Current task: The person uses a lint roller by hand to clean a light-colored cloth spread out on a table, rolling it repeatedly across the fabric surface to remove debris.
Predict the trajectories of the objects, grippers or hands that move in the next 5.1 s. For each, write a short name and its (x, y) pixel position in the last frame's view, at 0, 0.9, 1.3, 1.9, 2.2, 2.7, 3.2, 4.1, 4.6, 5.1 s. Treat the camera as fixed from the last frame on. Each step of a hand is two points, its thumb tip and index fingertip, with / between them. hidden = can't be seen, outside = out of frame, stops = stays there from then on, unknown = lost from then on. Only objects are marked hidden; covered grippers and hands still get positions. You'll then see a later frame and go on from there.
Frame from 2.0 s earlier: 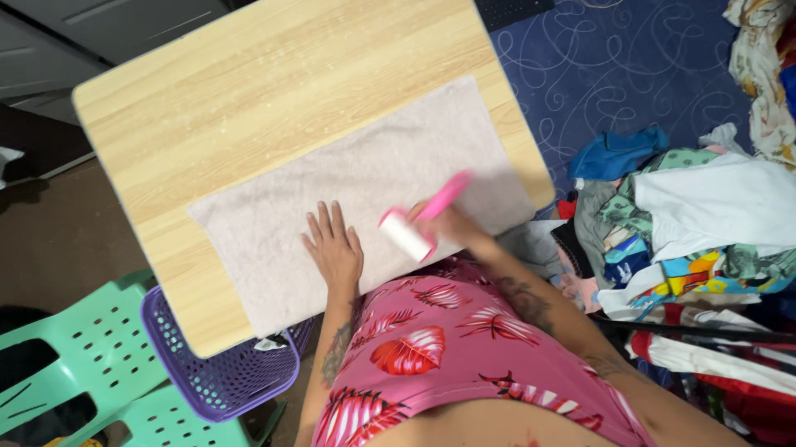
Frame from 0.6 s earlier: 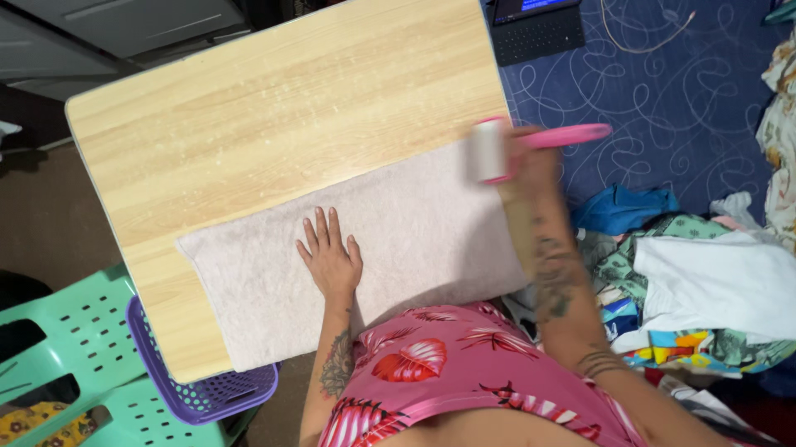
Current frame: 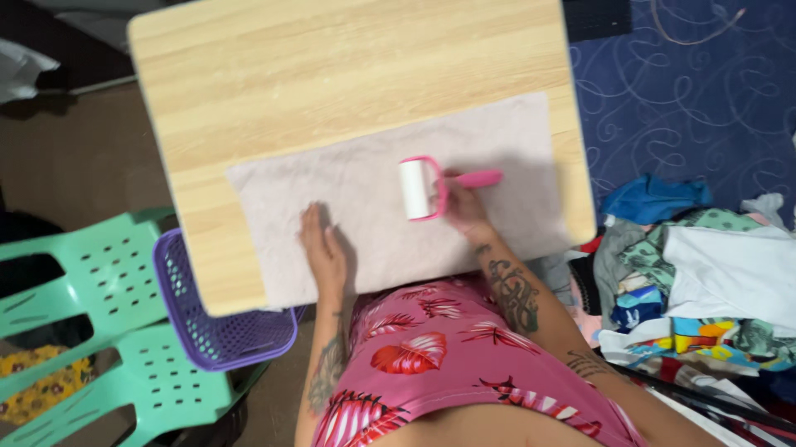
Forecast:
pink lint roller: (442, 185) (337, 232) (369, 139) (383, 152) (419, 205) (266, 276) (278, 239) (537, 175) (560, 191) (560, 191)
pale pink towel: (398, 202) (398, 202) (398, 202) (398, 202) (395, 223) (377, 247) (377, 247) (341, 241) (337, 260) (262, 284)
left hand: (326, 228)/(317, 205) (280, 269)/(261, 245) (272, 273)/(245, 253) (273, 263)/(259, 270) (281, 277)/(271, 284) (279, 306)/(266, 303) (272, 311)/(266, 315) (225, 241)/(229, 237) (235, 247)/(232, 250) (194, 279)/(186, 242)
right hand: (446, 179)/(445, 174) (331, 248)/(324, 234) (349, 141)/(349, 142) (373, 145)/(375, 147) (416, 200)/(414, 195) (253, 291)/(249, 286) (271, 249)/(268, 241) (509, 198)/(503, 186) (455, 230)/(470, 178) (395, 212)/(389, 213)

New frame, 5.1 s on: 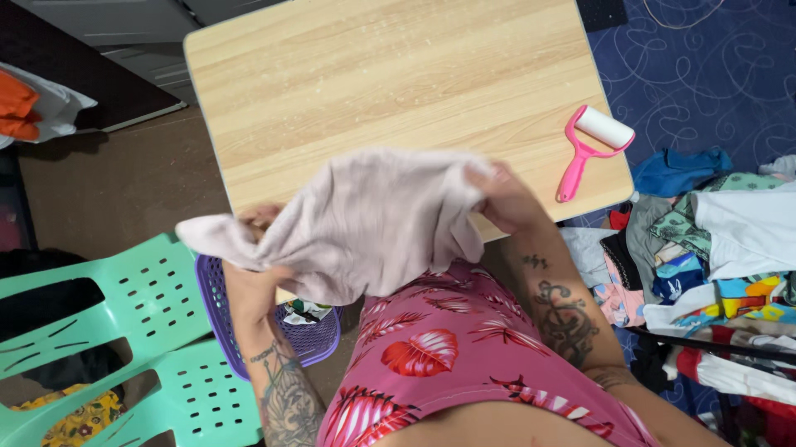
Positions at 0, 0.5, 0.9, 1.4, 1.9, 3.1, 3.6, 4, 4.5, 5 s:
pink lint roller: (590, 147) (590, 147) (590, 147) (590, 147) (590, 147) (590, 147) (590, 147) (587, 148) (611, 141) (410, 164)
pale pink towel: (367, 226) (424, 256) (481, 318) outside (553, 314) (415, 90) (424, 105) (435, 110) (498, 111) (466, 109)
left hand: (287, 242)/(269, 216) (402, 232)/(408, 213) (449, 290)/(438, 262) (478, 344)/(484, 319) (470, 291)/(472, 263) (303, 255)/(297, 250) (335, 241)/(345, 234) (393, 223)/(399, 220) (335, 278)/(350, 250) (300, 221)/(334, 212)
right hand: (461, 171)/(450, 177) (436, 267)/(437, 212) (463, 323)/(446, 286) (540, 410)/(522, 375) (539, 261)/(506, 243) (539, 172)/(529, 160) (570, 188)/(602, 178) (544, 187)/(559, 196) (605, 183)/(610, 175) (410, 209)/(418, 193)

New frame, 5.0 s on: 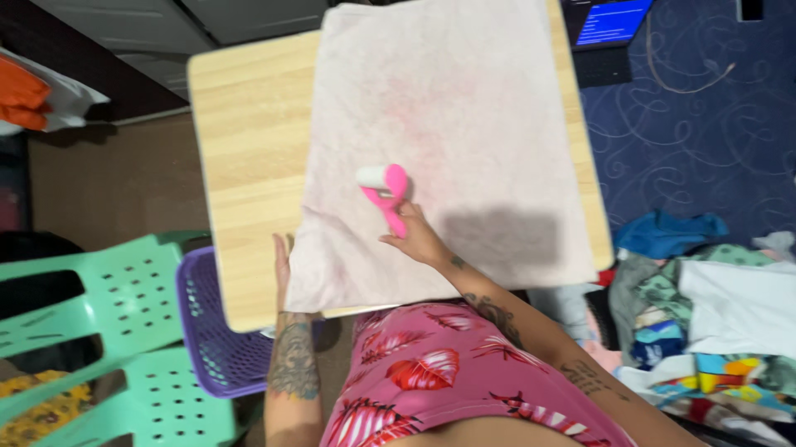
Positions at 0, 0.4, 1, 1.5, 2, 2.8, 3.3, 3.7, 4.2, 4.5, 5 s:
pink lint roller: (387, 199) (391, 203) (397, 200) (448, 201) (426, 210) (311, 275) (296, 215) (313, 274) (376, 284) (599, 293) (644, 274)
pale pink towel: (442, 155) (449, 159) (435, 153) (417, 154) (422, 165) stops
left hand: (275, 240)/(313, 233) (281, 172)/(331, 184) (287, 161)/(263, 136) (302, 243)/(299, 236) (302, 233)/(308, 219) (300, 317)/(291, 318) (300, 322)/(293, 325) (293, 308)/(287, 313) (320, 256)/(321, 234) (325, 258)/(319, 234) (398, 249)/(393, 223)
right hand: (382, 242)/(392, 227) (373, 238)/(391, 199) (371, 233)/(393, 196) (419, 222)/(424, 218) (413, 248)/(421, 228) (309, 280)/(305, 268) (296, 222)/(290, 219) (319, 273)/(315, 262) (370, 293)/(369, 281) (575, 282)/(579, 275) (626, 266)/(626, 257)

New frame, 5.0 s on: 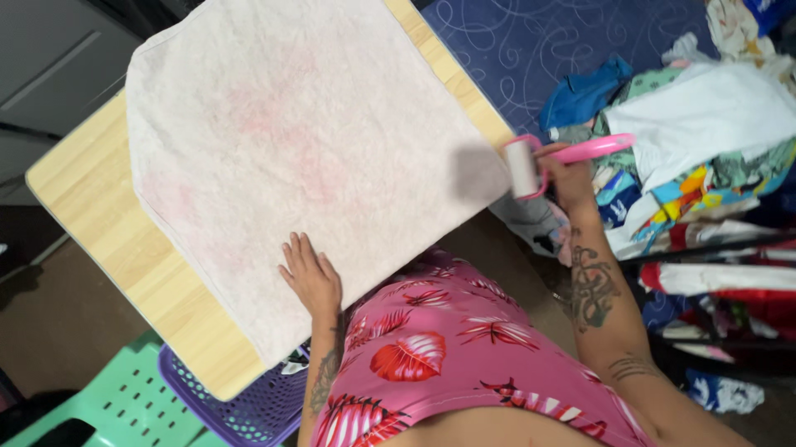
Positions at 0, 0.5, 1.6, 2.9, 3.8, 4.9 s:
pink lint roller: (550, 160) (448, 148) (518, 140) (400, 248) (464, 126) (307, 252)
left hand: (321, 255)/(302, 234) (319, 247)/(304, 226) (286, 274)/(265, 271) (299, 286)/(292, 269) (312, 244)/(296, 223) (252, 314)/(227, 313)
right hand: (532, 161)/(529, 153) (440, 147)/(441, 153) (538, 124)/(522, 120) (403, 248)/(394, 243) (456, 130)/(450, 128) (305, 264)/(299, 261)

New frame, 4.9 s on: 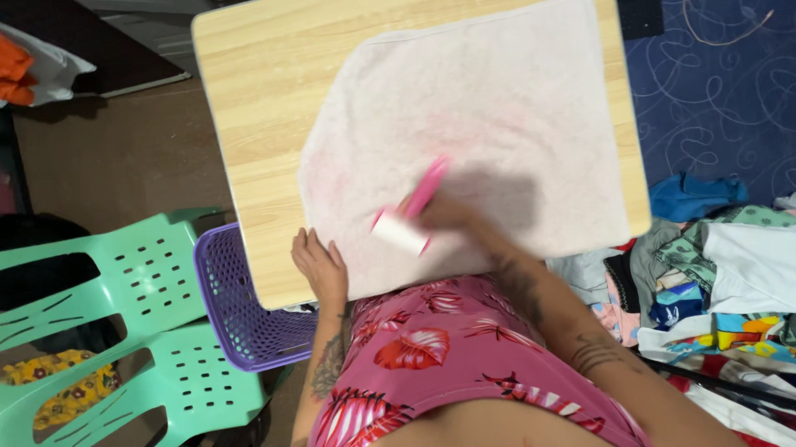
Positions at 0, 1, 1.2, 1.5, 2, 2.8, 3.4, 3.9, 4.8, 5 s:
pink lint roller: (410, 212) (324, 261) (336, 160) (475, 153) (533, 219) (454, 201) (645, 165) (611, 224) (507, 182) (646, 129)
pale pink towel: (470, 155) (470, 155) (470, 155) (450, 164) (436, 170) (450, 176) stops
left hand: (332, 243)/(312, 232) (334, 305)/(321, 311) (330, 303)/(315, 307) (326, 256)/(302, 254) (312, 274)/(315, 268) (293, 212)/(287, 195) (347, 226)/(337, 200) (366, 251)/(358, 225) (439, 192)/(430, 164) (437, 190)/(429, 164)
right hand: (405, 222)/(398, 217) (323, 249)/(320, 248) (332, 175)/(328, 172) (480, 149)/(484, 144) (542, 218)/(543, 213) (457, 205)/(453, 197) (635, 163)/(638, 156) (616, 220)/(618, 214) (513, 185)/(508, 176) (625, 129)/(620, 122)

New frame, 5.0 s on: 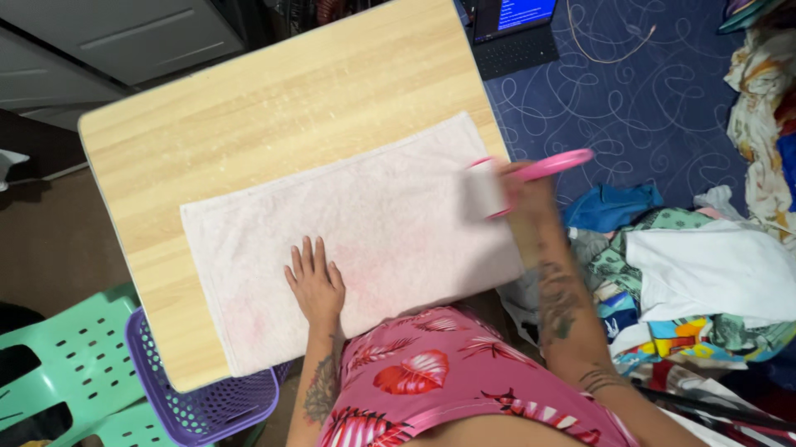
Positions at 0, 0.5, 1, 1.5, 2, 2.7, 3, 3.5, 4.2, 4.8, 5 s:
pink lint roller: (514, 179) (442, 166) (466, 146) (379, 268) (361, 268) (269, 340) (296, 195) (255, 190) (215, 240) (299, 192) (322, 216)
left hand: (330, 262)/(318, 239) (332, 221)/(320, 192) (331, 220)/(319, 191) (292, 282)/(279, 262) (272, 330)/(242, 318) (247, 356)/(231, 342) (244, 366)/(228, 350) (231, 360)/(218, 353) (244, 359)/(215, 358) (240, 313)/(215, 314) (234, 275)/(213, 276)
right hand: (496, 180)/(491, 174) (431, 169)/(429, 163) (456, 141)/(456, 140) (383, 269)/(376, 263) (362, 273)/(355, 267) (275, 350)/(268, 342) (284, 216)/(286, 209) (247, 212)/(247, 209) (214, 258)/(213, 251) (295, 198)/(294, 189) (333, 219)/(329, 208)

